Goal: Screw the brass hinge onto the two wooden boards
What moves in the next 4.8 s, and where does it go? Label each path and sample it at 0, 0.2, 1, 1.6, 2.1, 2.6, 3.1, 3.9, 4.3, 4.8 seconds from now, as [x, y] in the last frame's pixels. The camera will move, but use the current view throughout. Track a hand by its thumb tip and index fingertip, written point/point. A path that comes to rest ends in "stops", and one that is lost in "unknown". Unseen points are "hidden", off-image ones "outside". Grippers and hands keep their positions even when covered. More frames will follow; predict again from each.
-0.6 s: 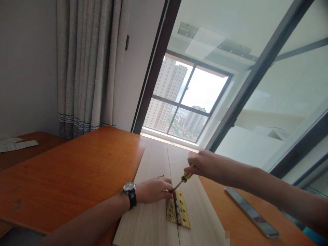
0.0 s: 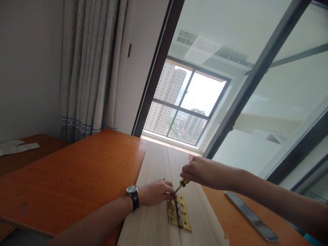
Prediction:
yellow and black screwdriver: [183, 183] [183, 177] [180, 176] [182, 179] [182, 178] [183, 179] [183, 182] [181, 179] stops
left hand: [173, 198]/[178, 204] [174, 197]/[179, 204] [172, 193]/[177, 197] [174, 195]/[178, 202] stops
right hand: [182, 175]/[188, 181] [185, 178]/[179, 175] [179, 178]/[180, 175] [182, 176]/[180, 176] [176, 167]/[181, 168] [178, 168]/[186, 171] [179, 180]/[190, 177] [181, 177]/[175, 169] [181, 173]/[185, 175] [184, 173]/[186, 176]

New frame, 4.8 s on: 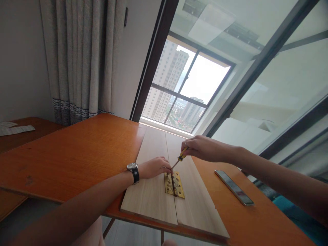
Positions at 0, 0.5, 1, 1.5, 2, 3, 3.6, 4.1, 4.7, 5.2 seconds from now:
yellow and black screwdriver: [181, 157] [181, 156] [180, 158] [180, 156] [179, 155] [180, 156] [181, 161] [180, 161] [186, 135] [186, 148]
left hand: [174, 172]/[174, 177] [173, 173]/[174, 178] [171, 173]/[173, 178] [170, 172]/[175, 177] [170, 173]/[174, 177] [170, 173]/[174, 178] [171, 174]/[173, 179] [159, 160]/[162, 161] [160, 163]/[161, 164] [160, 163]/[160, 164]
right hand: [182, 153]/[184, 156] [179, 157]/[182, 157] [179, 158]/[176, 154] [180, 153]/[179, 154] [181, 153]/[179, 150] [180, 152]/[184, 154] [184, 163]/[182, 160] [175, 154]/[190, 163] [188, 134]/[200, 141] [190, 147]/[191, 154]

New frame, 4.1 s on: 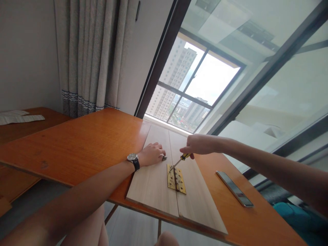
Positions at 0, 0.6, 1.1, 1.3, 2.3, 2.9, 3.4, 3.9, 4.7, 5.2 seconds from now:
yellow and black screwdriver: [183, 158] [191, 133] [190, 146] [189, 146] [190, 154] [190, 157] [191, 156] [193, 156] [203, 158] [198, 159]
small metal screw: hidden hidden hidden hidden hidden [164, 153] [175, 162] [177, 172] stops
left hand: [162, 156]/[164, 157] [162, 159]/[163, 160] [163, 159]/[163, 160] [162, 159]/[163, 160] [162, 158]/[167, 155] [165, 152]/[168, 145] [175, 167]/[180, 162] [175, 174]/[184, 175] [175, 175]/[184, 175] [174, 176]/[188, 162]
right hand: [179, 151]/[193, 161] [193, 132]/[204, 140] [194, 146]/[193, 153] [193, 147]/[193, 153] [196, 153]/[192, 157] [197, 153]/[191, 155] [196, 153]/[191, 155] [198, 152]/[192, 155] [210, 153]/[201, 155] [203, 155]/[196, 157]

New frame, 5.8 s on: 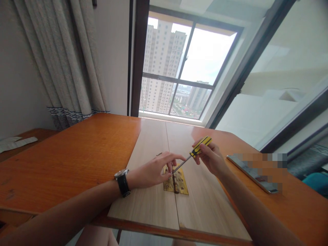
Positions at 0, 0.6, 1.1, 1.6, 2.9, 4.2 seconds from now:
yellow and black screwdriver: [195, 152] [197, 151] [196, 152] [194, 151] [188, 149] [187, 149]
left hand: [169, 174]/[186, 161] [168, 175]/[187, 164] [169, 177]/[187, 160] [170, 177]/[187, 155] [178, 169]/[179, 172] [179, 170]/[180, 179]
right hand: [200, 145]/[194, 147] [203, 145]/[196, 148] [201, 145]/[194, 148] [200, 148]/[191, 145] [185, 160]/[176, 147] [185, 158]/[173, 150]

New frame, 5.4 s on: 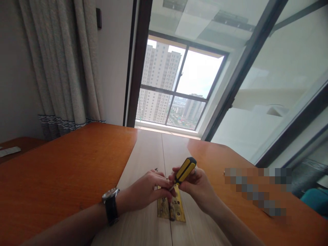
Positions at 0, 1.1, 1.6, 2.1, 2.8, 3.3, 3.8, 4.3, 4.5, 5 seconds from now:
yellow and black screwdriver: [183, 172] [189, 178] [187, 174] [183, 169] [181, 170] [183, 175] [180, 173] [178, 171] [182, 173] [181, 173]
left hand: [176, 196]/[175, 204] [173, 196]/[172, 203] [173, 194]/[176, 202] [172, 191]/[173, 199] [173, 194]/[175, 201] [172, 201]/[171, 202] [171, 199]/[172, 201] stops
right hand: [178, 187]/[172, 172] [181, 197]/[175, 182] [177, 189]/[172, 181] [180, 179]/[173, 167] [177, 180]/[167, 171] [169, 192]/[171, 183] [173, 183]/[166, 178] [173, 182]/[166, 177] [169, 187]/[171, 179] [174, 185]/[168, 181]

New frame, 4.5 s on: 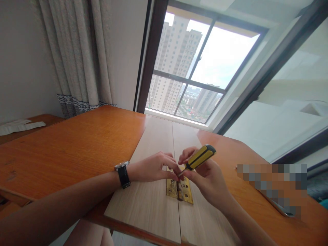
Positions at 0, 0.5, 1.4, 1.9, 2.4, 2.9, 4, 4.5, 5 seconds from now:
yellow and black screwdriver: [197, 159] [196, 158] [198, 159] [195, 161] [195, 157] [197, 159] [197, 174] [199, 168] [197, 163]
right hand: [182, 170]/[184, 164] [187, 169]/[181, 164] [182, 173]/[182, 163] [183, 171]/[181, 165] [188, 170]/[185, 156] [188, 172]/[181, 157] [185, 185]/[181, 174] [191, 178]/[181, 172] [191, 173]/[184, 166]

